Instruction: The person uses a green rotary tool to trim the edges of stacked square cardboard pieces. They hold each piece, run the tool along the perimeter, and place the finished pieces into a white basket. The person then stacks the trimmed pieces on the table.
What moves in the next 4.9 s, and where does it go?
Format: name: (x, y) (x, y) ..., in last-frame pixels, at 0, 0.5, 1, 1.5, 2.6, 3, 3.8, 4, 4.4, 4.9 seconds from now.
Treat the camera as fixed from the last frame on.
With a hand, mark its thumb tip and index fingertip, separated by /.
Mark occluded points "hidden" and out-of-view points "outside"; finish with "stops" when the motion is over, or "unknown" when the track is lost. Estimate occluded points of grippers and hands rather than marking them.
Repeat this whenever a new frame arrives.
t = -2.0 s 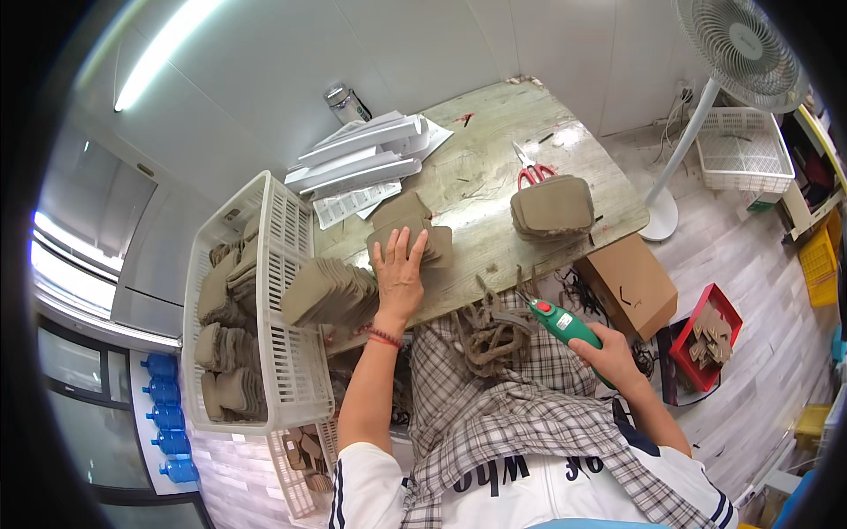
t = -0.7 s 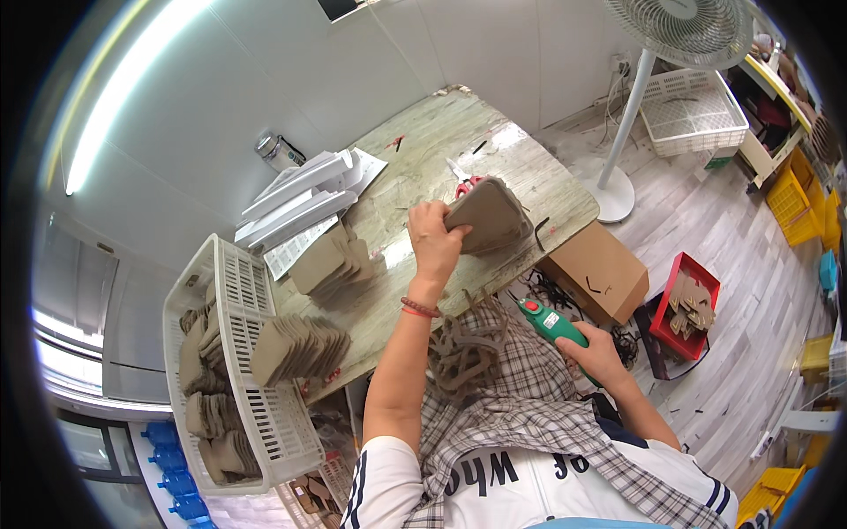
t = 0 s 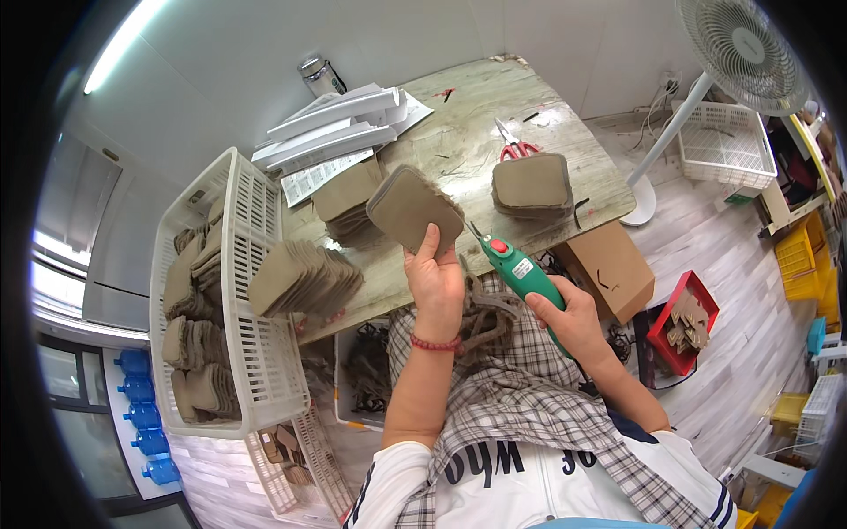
green rotary cutting tool: (524, 275) (529, 275) (536, 267) (546, 265) (540, 295) (544, 306) (536, 318) (530, 316) (512, 293) (562, 297)
brown rounded cardboard piece: (414, 210) (438, 221) (460, 233) (472, 252) (474, 296) (466, 312) (462, 316) (471, 322) (463, 312) (439, 287)
left hand: (431, 225)/(413, 211) (458, 240)/(441, 223) (477, 253)/(462, 234) (485, 275)/(471, 254) (464, 313)/(462, 278) (450, 318)/(456, 295) (451, 301)/(451, 295) (460, 309)/(461, 299) (448, 289)/(451, 277) (439, 229)/(431, 198)
right hand: (529, 299)/(532, 288) (533, 299)/(536, 284) (538, 290)/(542, 278) (551, 288)/(551, 279) (550, 320)/(550, 306) (557, 324)/(554, 316) (550, 340)/(549, 325) (545, 336)/(543, 323) (526, 311)/(523, 303) (569, 318)/(569, 308)

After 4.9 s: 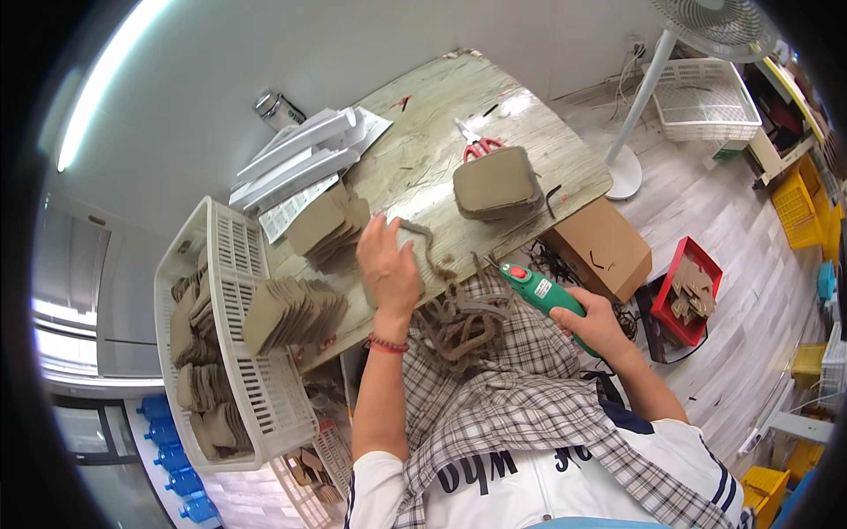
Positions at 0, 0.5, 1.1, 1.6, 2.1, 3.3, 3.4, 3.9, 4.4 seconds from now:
green rotary cutting tool: (544, 294) (558, 282) (509, 282) (509, 281) (512, 265) (529, 298) (525, 296) (526, 305) (530, 312)
brown rounded cardboard piece: (411, 306) (384, 283) stops
brown rounded cardboard piece: (495, 180) (496, 180) (391, 234) (405, 240) (437, 252) (452, 304) (455, 306) (448, 325) (428, 313)
left hand: (410, 245)/(395, 217) (478, 192)/(462, 168) (414, 243)/(392, 231) (432, 253)/(407, 237) (463, 270)/(442, 248) (446, 328)/(452, 282) (449, 330)/(455, 286) (436, 336)/(445, 310) (415, 298)/(416, 290)
right hand: (553, 314)/(553, 302) (564, 304)/(569, 291) (516, 308)/(521, 291) (515, 306)/(521, 290) (520, 291)/(524, 281) (543, 323)/(545, 299) (540, 322)/(541, 301) (542, 323)/(539, 313) (544, 329)/(542, 320)

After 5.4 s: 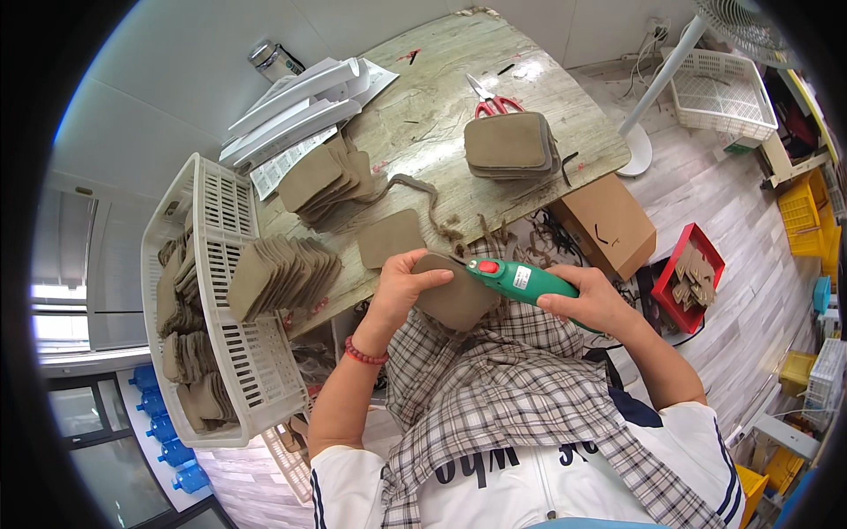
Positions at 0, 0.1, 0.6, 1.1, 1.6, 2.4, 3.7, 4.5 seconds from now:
green rotary cutting tool: (524, 282) (520, 280) (521, 257) (561, 266) (542, 251) (518, 248) (549, 270) (532, 277)
brown rounded cardboard piece: (457, 292) (459, 297) (382, 243) stops
brown rounded cardboard piece: (507, 142) (507, 142) (507, 142) (513, 142) (404, 159) (411, 204) (451, 269) (454, 296)
left hand: (449, 275)/(451, 262) (451, 279)/(454, 265) (363, 240)/(357, 224) (482, 160)/(480, 116) (416, 180)/(394, 171) (442, 220)/(414, 200) (442, 293)/(449, 251) (437, 316)/(454, 278)
right hand: (540, 304)/(537, 288) (537, 303)/(534, 286) (536, 280)/(533, 271) (570, 288)/(571, 278) (549, 279)/(552, 265) (526, 275)/(530, 261) (566, 297)/(566, 271) (550, 300)/(547, 288)

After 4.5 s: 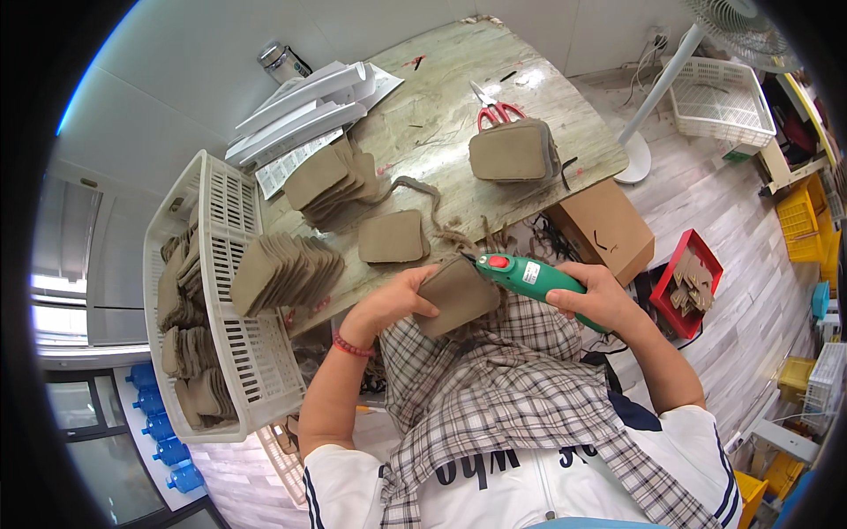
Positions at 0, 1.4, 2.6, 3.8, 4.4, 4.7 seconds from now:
green rotary cutting tool: (532, 278) (518, 289) (556, 270) (520, 253) (525, 238) (536, 235)
brown rounded cardboard piece: (455, 295) (455, 296) (387, 239) stops
brown rounded cardboard piece: (511, 151) (511, 151) (510, 150) (415, 202) (449, 214) (457, 229)
left hand: (438, 316)/(455, 278) (448, 285)/(448, 274) (483, 171)/(476, 130) (441, 218)/(408, 200) (475, 237)/(445, 210) (478, 253)/(455, 218)
right hand: (550, 299)/(547, 289) (535, 311)/(536, 290) (566, 295)/(569, 281) (527, 282)/(533, 267) (532, 264)/(535, 257) (542, 264)/(544, 251)

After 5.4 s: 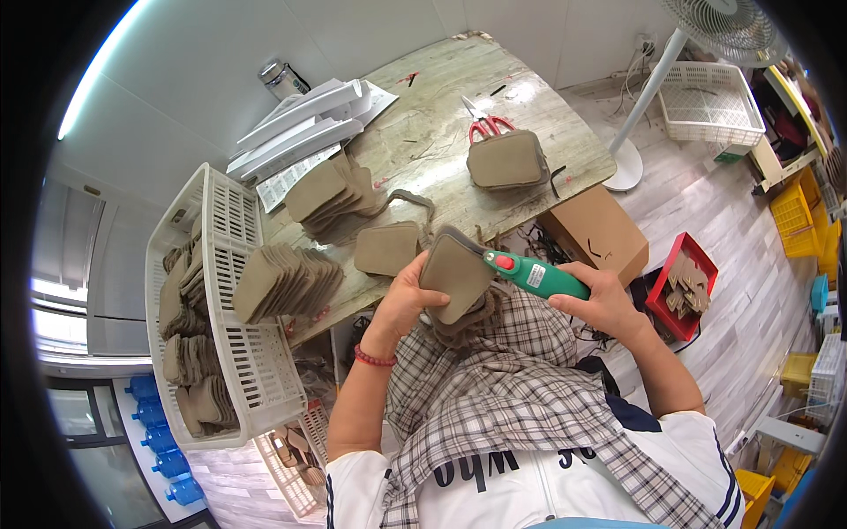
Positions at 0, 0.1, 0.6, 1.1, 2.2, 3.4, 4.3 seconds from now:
green rotary cutting tool: (537, 278) (533, 276) (527, 284) (526, 291) (487, 274) (545, 254) (516, 248)
brown rounded cardboard piece: (457, 275) (460, 280) (450, 300) (426, 288) (441, 299) (379, 249) (379, 249)
brown rounded cardboard piece: (506, 159) (506, 159) (506, 159) (506, 159) (506, 159) (438, 173) (426, 201)
left hand: (448, 299)/(451, 251) (452, 302)/(456, 255) (436, 314)/(448, 283) (416, 276)/(415, 267) (428, 283)/(429, 271) (440, 192)/(423, 187) (444, 216)/(422, 201)
right hand: (551, 303)/(554, 276) (547, 303)/(550, 276) (543, 304)/(542, 292) (542, 309)/(540, 298) (504, 291)/(501, 284) (549, 276)/(553, 267) (520, 271)/(524, 261)

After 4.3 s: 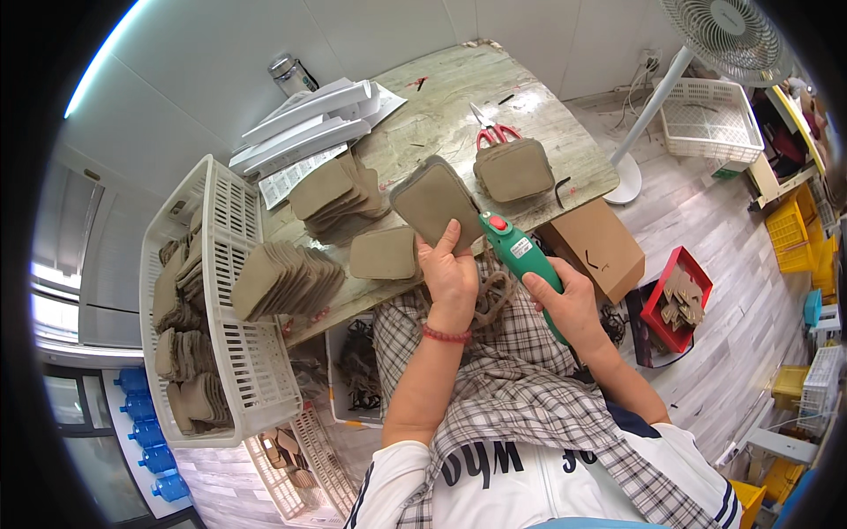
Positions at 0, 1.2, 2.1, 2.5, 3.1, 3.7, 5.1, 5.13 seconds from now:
green rotary cutting tool: (523, 255) (543, 272) (530, 284) (525, 298) (520, 302) (501, 266) (530, 262) (529, 261)
brown rounded cardboard piece: (435, 205) (450, 257) (453, 298) (426, 290) (444, 300) (405, 262) (378, 246) (378, 246)
brown rounded cardboard piece: (513, 169) (513, 169) (513, 169) (513, 169) (513, 169) (513, 169) (438, 196) (436, 199)
left hand: (452, 221)/(430, 205) (445, 278)/(442, 243) (440, 309)/(446, 280) (414, 278)/(412, 270) (439, 288)/(440, 279) (395, 257)/(395, 243) (427, 211)/(423, 197) (424, 213)/(421, 200)
right hand: (526, 278)/(529, 269) (556, 295)/(555, 276) (545, 304)/(543, 295) (541, 316)/(538, 308) (535, 320)/(534, 305) (514, 287)/(511, 280) (540, 286)/(543, 274) (538, 286)/(541, 274)

